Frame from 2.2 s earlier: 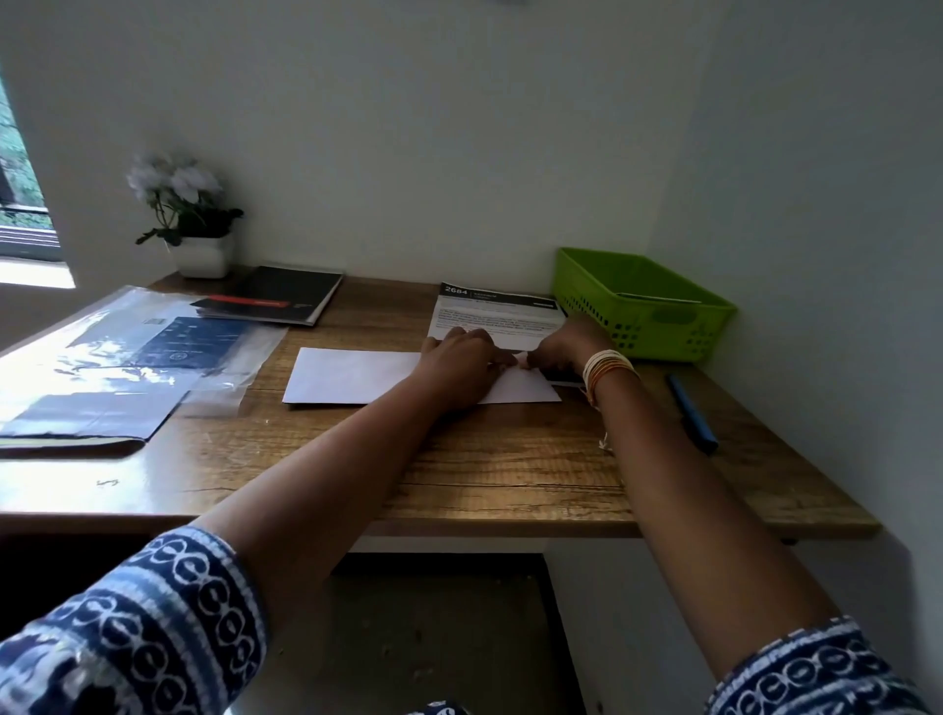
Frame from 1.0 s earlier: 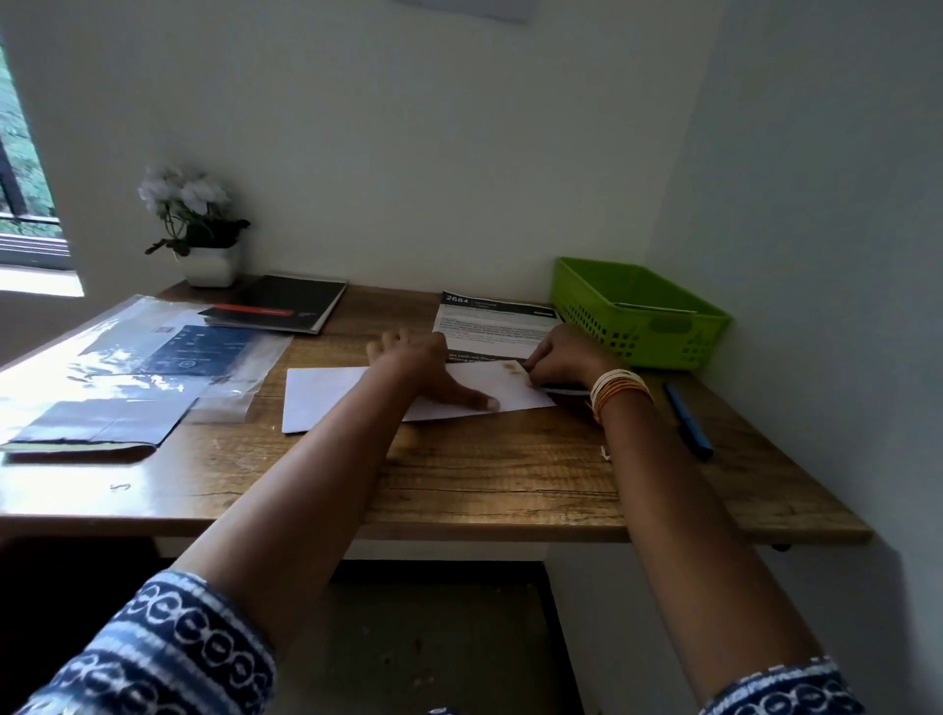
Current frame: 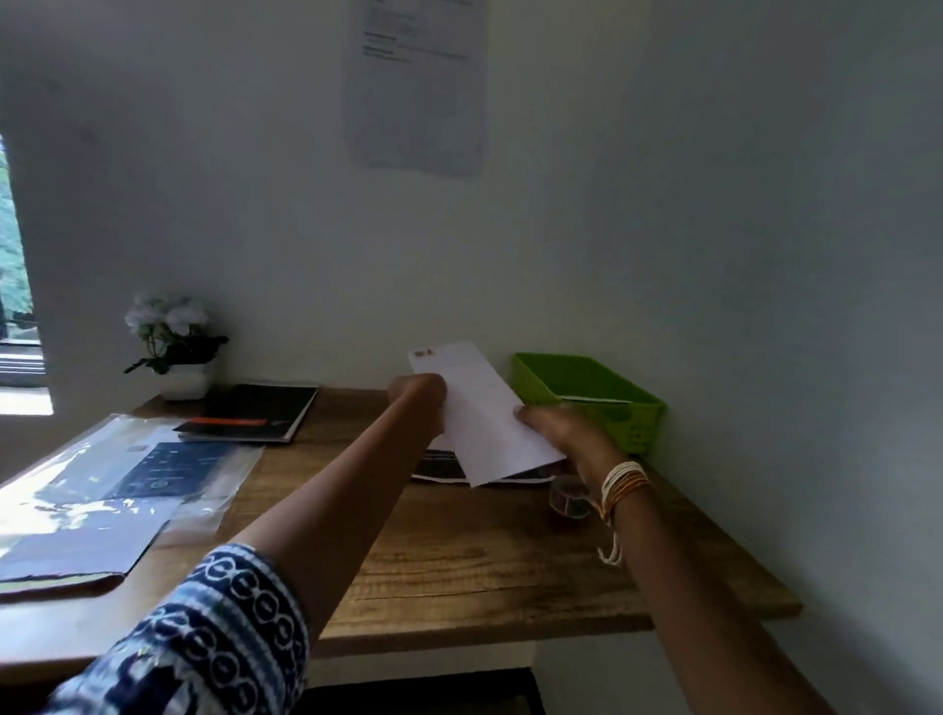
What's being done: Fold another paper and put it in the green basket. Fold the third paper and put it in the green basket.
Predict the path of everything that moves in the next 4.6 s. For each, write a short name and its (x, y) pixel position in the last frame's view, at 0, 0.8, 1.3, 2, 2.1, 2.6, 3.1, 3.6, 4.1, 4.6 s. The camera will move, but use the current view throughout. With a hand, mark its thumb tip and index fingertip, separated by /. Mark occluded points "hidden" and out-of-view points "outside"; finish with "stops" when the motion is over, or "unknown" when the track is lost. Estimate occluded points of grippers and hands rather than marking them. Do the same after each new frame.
white envelope with stamp: (479, 413) (594, 380) (583, 398) (598, 402) stops
black and white printed paper: (449, 461) (449, 461) (449, 461) (449, 461) (449, 461) (449, 461) (391, 457) (321, 450) (323, 479) (317, 483)
left hand: (436, 388)/(434, 391) (555, 384)/(557, 391) (525, 420)/(521, 419) (304, 499)/(311, 485) (268, 511)/(285, 501) (283, 502)/(295, 492) (299, 462)/(306, 457) (236, 406)/(222, 398) (255, 466)/(261, 439) (270, 464)/(273, 456)
right hand: (514, 409)/(520, 423) (635, 382)/(633, 381) (603, 380)/(626, 384) (331, 475)/(334, 481) (278, 505)/(288, 498) (419, 460)/(426, 454) (407, 457)/(401, 456) (455, 460)/(440, 456) (477, 495)/(452, 494) (357, 457)/(364, 458)

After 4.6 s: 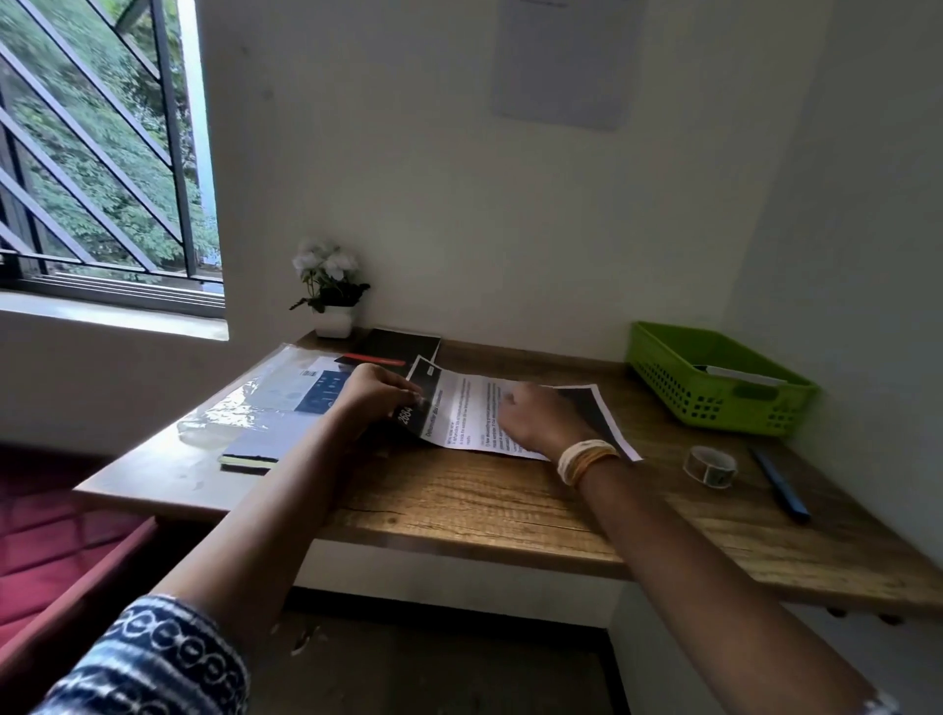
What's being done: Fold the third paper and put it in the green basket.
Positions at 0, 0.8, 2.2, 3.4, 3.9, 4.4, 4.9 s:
black and white printed paper: (495, 414) (493, 414) (520, 417) (510, 401) (513, 405) (506, 400) (516, 393)
left hand: (419, 399)/(420, 392) (420, 400)/(422, 392) (470, 397)/(474, 417) (480, 399)/(495, 394) (478, 402)/(481, 393) (482, 392)/(472, 373) (486, 400)/(502, 374)
right hand: (500, 402)/(500, 404) (494, 413)/(504, 399) (501, 415)/(501, 401) (512, 388)/(511, 401) (531, 413)/(534, 403) (523, 409)/(521, 421) (499, 381)/(503, 401)

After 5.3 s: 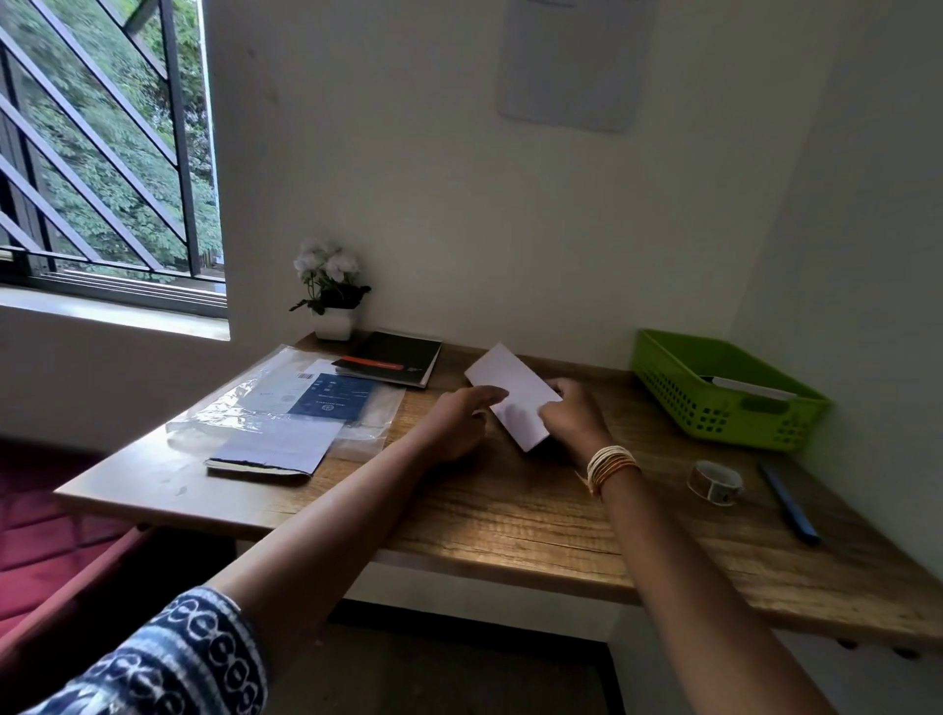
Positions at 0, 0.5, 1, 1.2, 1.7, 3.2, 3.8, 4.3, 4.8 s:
black and white printed paper: (516, 395) (536, 427) (528, 434) (547, 451) stops
white envelope with dark lining: (280, 442) (280, 442) (280, 442) (280, 442) (280, 442) (265, 433) (381, 314) (440, 309) (422, 385)
left hand: (480, 418)/(507, 389) (493, 422)/(513, 408) (496, 439)/(493, 408) (494, 440)/(476, 404) (502, 433)/(496, 413) (233, 461)/(246, 423) (287, 394)/(281, 391) (312, 309)/(319, 298) (390, 375)/(369, 355)
right hand: (547, 404)/(542, 389) (574, 416)/(564, 415) (514, 440)/(527, 417) (559, 444)/(581, 423) (581, 429)/(583, 439) (275, 461)/(286, 462) (469, 261)/(467, 268) (536, 325)/(526, 323) (477, 408)/(474, 402)

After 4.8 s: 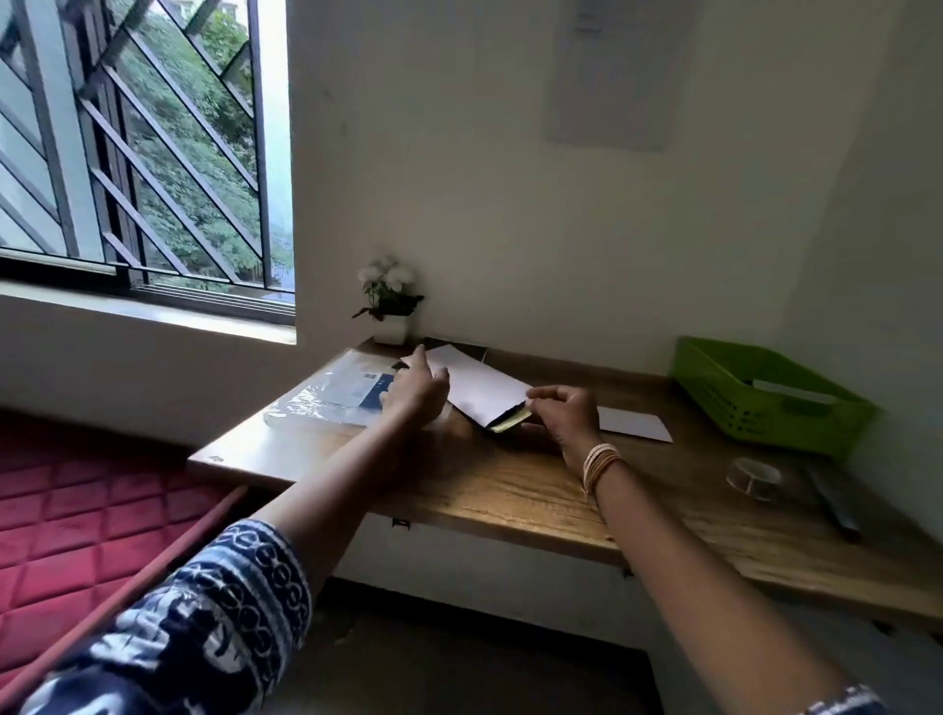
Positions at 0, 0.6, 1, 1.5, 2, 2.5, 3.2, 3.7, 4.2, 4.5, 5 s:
black and white printed paper: (619, 422) (619, 422) (588, 411) (599, 425) (590, 418) (559, 431) (544, 398) (544, 389) (532, 389) (532, 389) (533, 404)
white envelope with dark lining: (474, 385) (452, 375) (455, 374) (454, 373) (450, 368) (465, 366) (471, 364) (472, 363) (471, 362) (473, 363) (479, 369)
left hand: (448, 374)/(428, 357) (469, 404)/(475, 398) (464, 403)/(473, 397) (476, 401)/(477, 396) (485, 394)/(477, 405) (497, 393)/(493, 400) (495, 389)/(490, 399) (496, 391)/(493, 395) (482, 381)/(486, 388) (493, 389)/(482, 371) (481, 397)/(481, 404)
right hand: (526, 404)/(523, 399) (520, 407)/(523, 396) (547, 419)/(571, 397) (543, 416)/(576, 408) (555, 391)/(569, 384) (527, 419)/(539, 417) (538, 416)/(549, 420) (550, 387)/(544, 381) (539, 403)/(534, 387) (538, 396)/(532, 389) (538, 410)/(536, 405)

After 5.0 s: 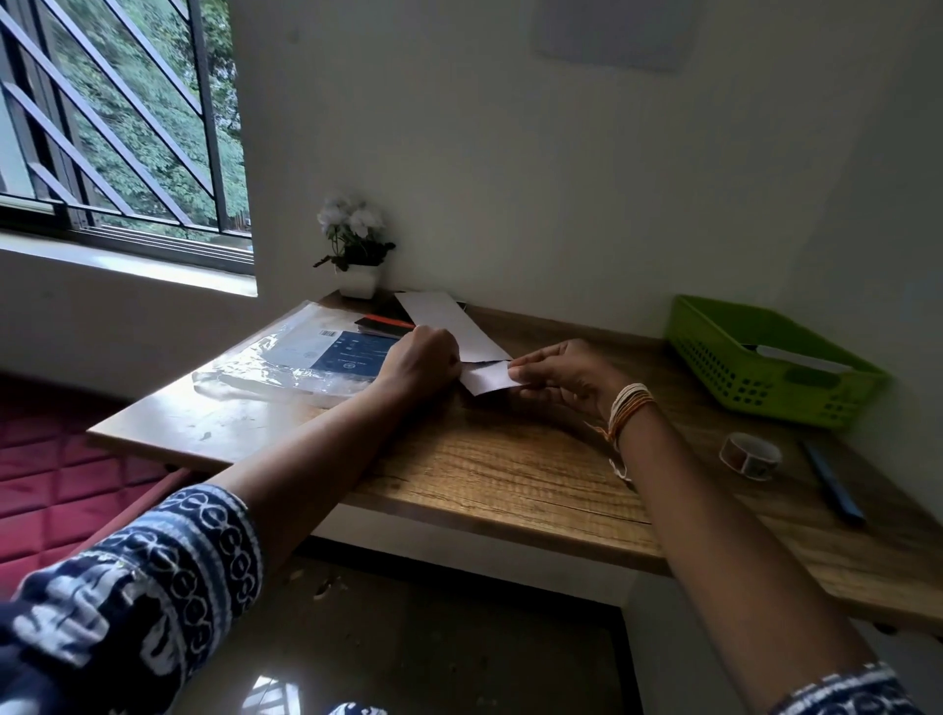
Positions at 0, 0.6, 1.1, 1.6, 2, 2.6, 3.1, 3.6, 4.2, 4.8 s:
white envelope with dark lining: (452, 327) (472, 331) (482, 339) (483, 343) (482, 343) (484, 344) (494, 348) (495, 326) (531, 335) (540, 395)
left hand: (452, 359)/(451, 366) (477, 361)/(475, 366) (481, 367)/(483, 370) (477, 373)/(480, 371) (482, 379)/(494, 369) (485, 381)/(487, 372) (489, 385)/(490, 376) (468, 326)/(470, 329) (454, 340)/(459, 345) (467, 373)/(434, 355)
right hand: (513, 375)/(511, 369) (506, 368)/(517, 352) (522, 373)/(519, 354) (524, 387)/(524, 383) (525, 383)/(524, 380) (529, 387)/(527, 387) (521, 374)/(522, 377) (541, 334)/(547, 343) (600, 351)/(605, 347) (618, 419)/(623, 429)

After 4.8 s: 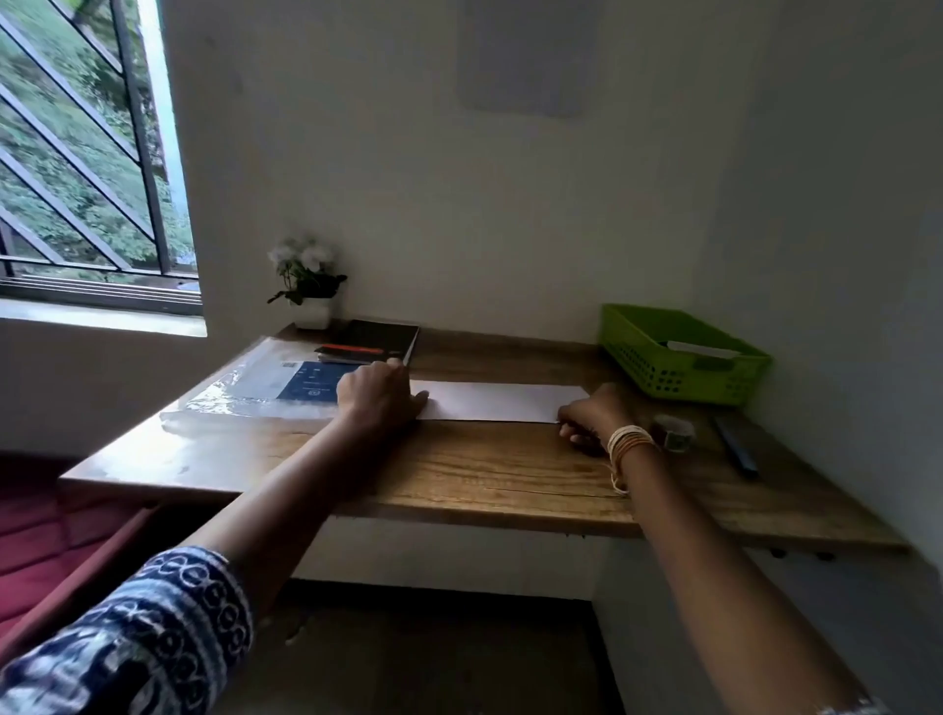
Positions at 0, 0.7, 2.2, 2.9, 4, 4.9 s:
roll of stamp stickers: (673, 433) (664, 435) (525, 348) (526, 358) (619, 424) (619, 424)
small stamp sticker: hidden hidden hidden (590, 335) (594, 357) hidden
left hand: (426, 388)/(394, 375) (591, 423)/(582, 417) (526, 364)/(523, 358) (518, 367)/(518, 359) (539, 403)/(522, 377) (538, 407)/(515, 384)
right hand: (562, 414)/(567, 423) (648, 426)/(666, 436) (538, 354)/(540, 350) (588, 334)/(594, 333) (592, 358)/(591, 364) (567, 386)/(566, 387)

